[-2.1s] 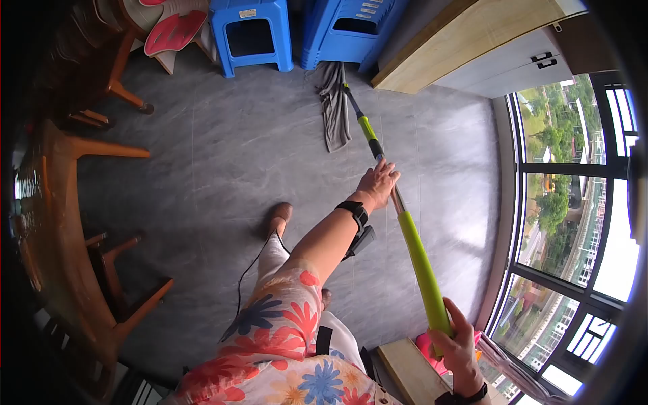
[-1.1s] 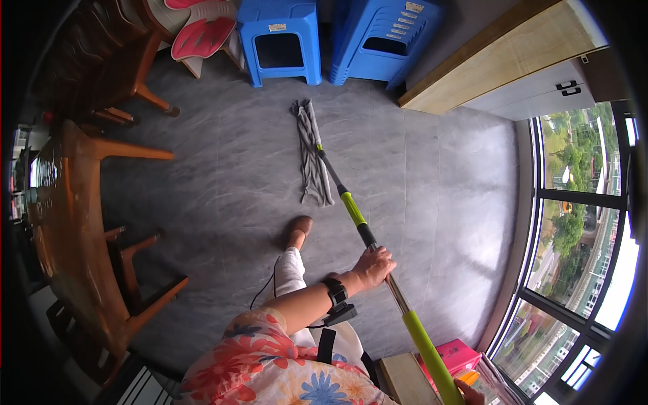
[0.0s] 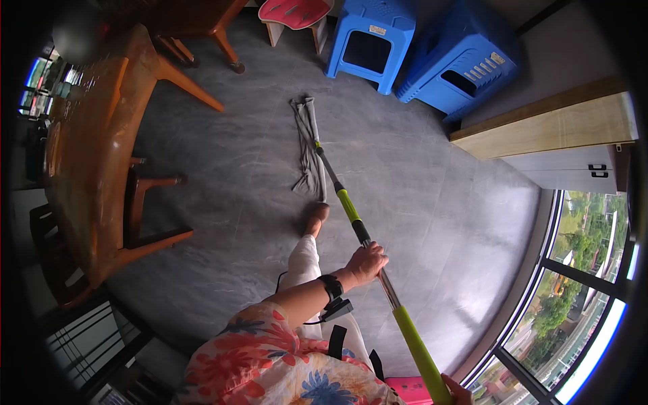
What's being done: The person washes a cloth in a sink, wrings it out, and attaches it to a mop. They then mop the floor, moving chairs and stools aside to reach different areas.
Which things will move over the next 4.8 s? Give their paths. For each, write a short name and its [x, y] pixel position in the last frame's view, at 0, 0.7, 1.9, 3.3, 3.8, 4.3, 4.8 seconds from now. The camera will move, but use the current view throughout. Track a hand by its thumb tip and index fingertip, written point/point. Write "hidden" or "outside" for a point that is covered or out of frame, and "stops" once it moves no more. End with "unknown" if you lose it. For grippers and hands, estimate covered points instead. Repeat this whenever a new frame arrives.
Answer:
green-handled flat mop with grey cloth: [361, 232] [255, 32] [241, 32] [251, 44] [306, 71] [358, 119] [266, 68]
left hand: [379, 269]/[378, 266] [278, 66]/[278, 58] [298, 122]/[295, 108] [252, 130]/[250, 125] [287, 107]/[288, 102] [383, 133]/[384, 131] [294, 86]/[292, 73]
right hand: outside/[443, 376] [321, 77]/[317, 55] [321, 65]/[321, 60] [349, 65]/[352, 58] [435, 126]/[439, 114] [525, 226]/[523, 214] [409, 109]/[418, 99]

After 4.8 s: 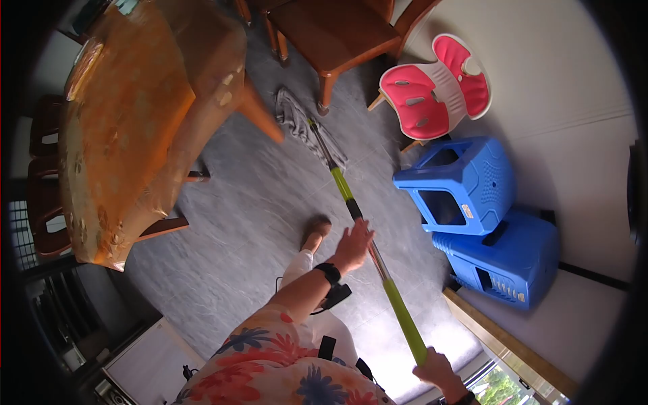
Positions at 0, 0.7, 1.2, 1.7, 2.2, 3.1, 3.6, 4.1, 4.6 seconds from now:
green-handled flat mop with grey cloth: [354, 210] [253, 47] [268, 52] [323, 148] [378, 290] [259, 217] [225, 234] [266, 368] [224, 382]
left hand: [364, 247]/[372, 232] [250, 254]/[249, 243] [254, 258]/[250, 250] [300, 231]/[301, 221] [384, 312]/[392, 305] [267, 247]/[268, 242] [244, 248]/[244, 246] [287, 370]/[287, 367] [246, 384]/[245, 381]
right hand: [416, 369]/[429, 357] [279, 152]/[281, 158] [328, 160]/[334, 163] [425, 284]/[430, 272] outside [281, 384]/[295, 363] [274, 374]/[283, 351] outside outside

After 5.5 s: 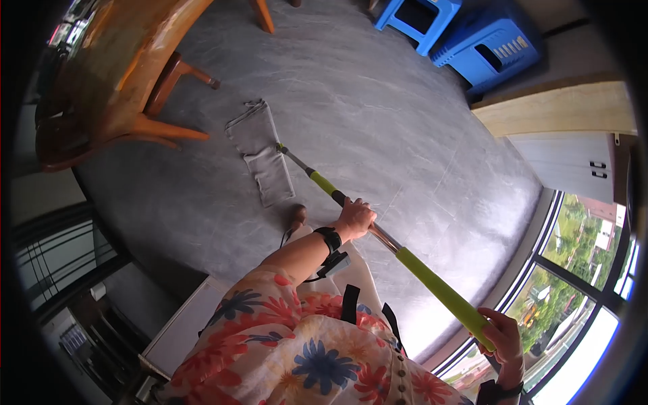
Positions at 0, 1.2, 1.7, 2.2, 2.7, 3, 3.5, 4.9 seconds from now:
green-handled flat mop with grey cloth: [340, 198] [423, 177] [281, 142] [307, 307] [250, 345] [239, 341] [266, 357] [265, 354]
left hand: [367, 227]/[367, 226] [421, 217]/[423, 216] [296, 170]/[296, 170] [289, 302]/[290, 301] [227, 335]/[228, 334] [216, 329]/[221, 332] [249, 341]/[251, 343] [244, 331]/[248, 331]
right hand: [484, 331]/[480, 313] [448, 388]/[470, 359] [329, 361]/[338, 323] outside [155, 399]/[162, 394] [147, 393]/[155, 386] outside/[188, 402] [156, 368]/[162, 357]

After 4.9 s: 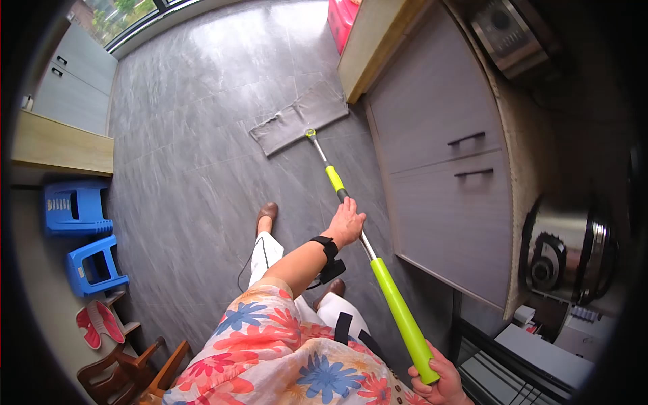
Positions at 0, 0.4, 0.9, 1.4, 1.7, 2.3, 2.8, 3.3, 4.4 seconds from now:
green-handled flat mop with grey cloth: [343, 195] [395, 298] [403, 304] [414, 369] [404, 394] outside outside outside [446, 400]
left hand: [358, 224]/[358, 218] [398, 304]/[396, 300] [408, 286]/[408, 283] [431, 329]/[427, 327] [423, 357]/[422, 355] [404, 393]/[402, 394] [398, 394]/[396, 394] [413, 372]/[413, 372] [451, 371]/[450, 368]
right hand: [434, 359]/[422, 343] outside/[479, 399] [522, 394]/[519, 386] [533, 402]/[531, 394] outside outside outside [500, 403]/[491, 404] outside/[513, 404]

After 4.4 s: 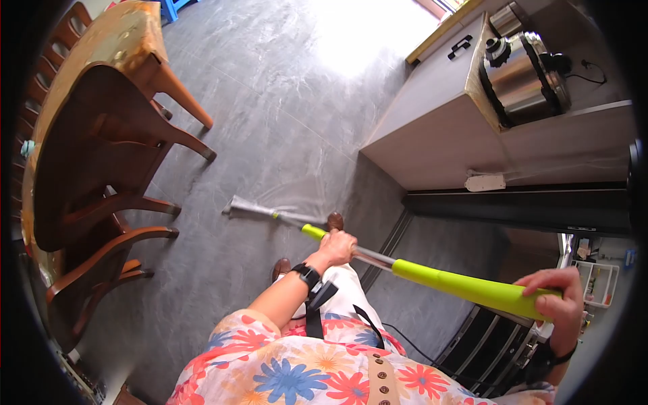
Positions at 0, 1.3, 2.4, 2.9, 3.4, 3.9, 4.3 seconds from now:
green-handled flat mop with grey cloth: [328, 239] [440, 60] [336, 90] [303, 112] [229, 102] [295, 66] [250, 54]
left hand: [351, 253]/[351, 249] [450, 100]/[450, 97] [355, 118]/[354, 116] [329, 134]/[328, 134] [252, 125]/[253, 124] [334, 85]/[331, 82] [284, 63]/[280, 62]
right hand: [544, 299]/[530, 288] [597, 210]/[595, 202] [503, 118]/[493, 108] [489, 113]/[476, 106] [379, 114]/[371, 105] [471, 16]/[460, 16] [420, 2]/outside

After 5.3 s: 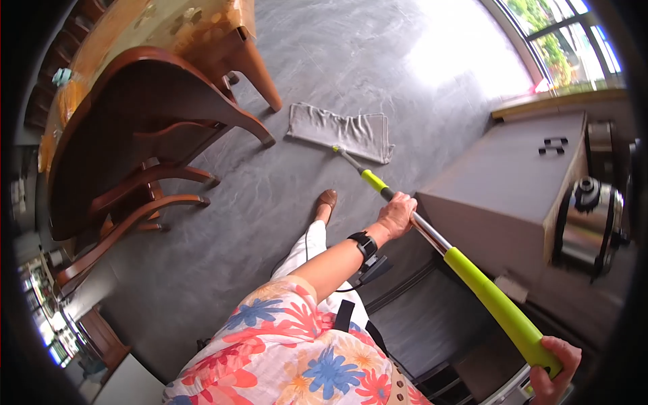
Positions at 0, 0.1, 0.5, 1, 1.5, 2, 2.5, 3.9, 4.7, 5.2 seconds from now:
green-handled flat mop with grey cloth: [388, 193] [381, 229] [303, 276] [216, 216] [249, 314] [231, 359] [168, 331] [482, 238] [365, 297] [261, 342]
left hand: [412, 214]/[412, 211] [405, 246]/[405, 242] [320, 297]/[320, 293] [230, 218]/[227, 214] [272, 303]/[268, 300] [266, 354]/[265, 351] [196, 326]/[195, 324] [467, 253]/[472, 248] [382, 288]/[384, 287] [301, 334]/[300, 331]
right hand: [538, 362]/[547, 338] [520, 403]/[534, 373] outside [257, 357]/[263, 338] outside outside [212, 402]/[210, 390] outside/[471, 394] outside outside

